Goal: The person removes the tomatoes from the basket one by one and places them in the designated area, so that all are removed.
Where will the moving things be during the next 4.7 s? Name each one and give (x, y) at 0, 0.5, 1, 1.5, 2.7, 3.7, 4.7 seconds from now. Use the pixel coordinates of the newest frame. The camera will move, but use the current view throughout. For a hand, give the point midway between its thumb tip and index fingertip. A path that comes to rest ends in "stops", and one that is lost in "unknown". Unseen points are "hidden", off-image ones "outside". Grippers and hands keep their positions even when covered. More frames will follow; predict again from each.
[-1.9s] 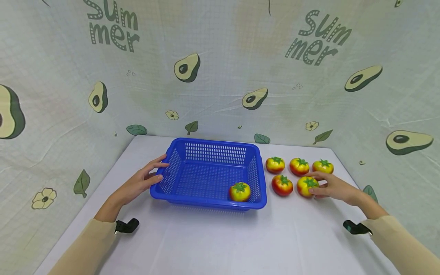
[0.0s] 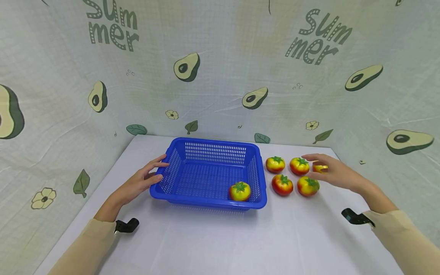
right hand: (308, 168) (294, 166) (279, 165) (260, 168) (241, 178) (236, 191) (238, 195)

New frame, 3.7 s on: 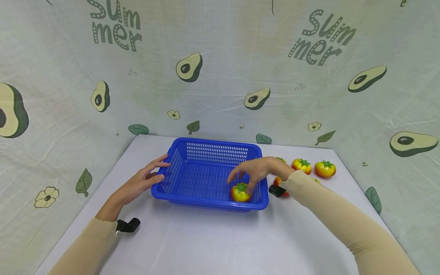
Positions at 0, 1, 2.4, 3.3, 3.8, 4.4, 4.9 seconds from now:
yellow-red tomato with green stem: (241, 192) (240, 193) (238, 184) (261, 163) (288, 161) (309, 164) (325, 172)
right hand: (238, 191) (239, 196) (236, 186) (261, 164) (288, 160) (310, 165) (326, 172)

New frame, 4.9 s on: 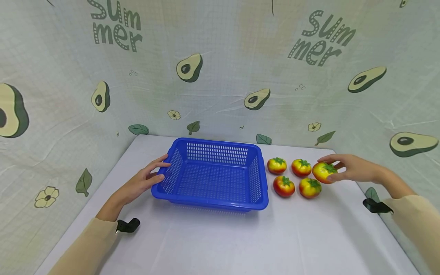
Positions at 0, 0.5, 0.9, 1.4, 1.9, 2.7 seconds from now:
yellow-red tomato with green stem: (324, 173) (335, 181) (337, 186) (337, 189) stops
right hand: (326, 172) (337, 181) (340, 185) (339, 189) stops

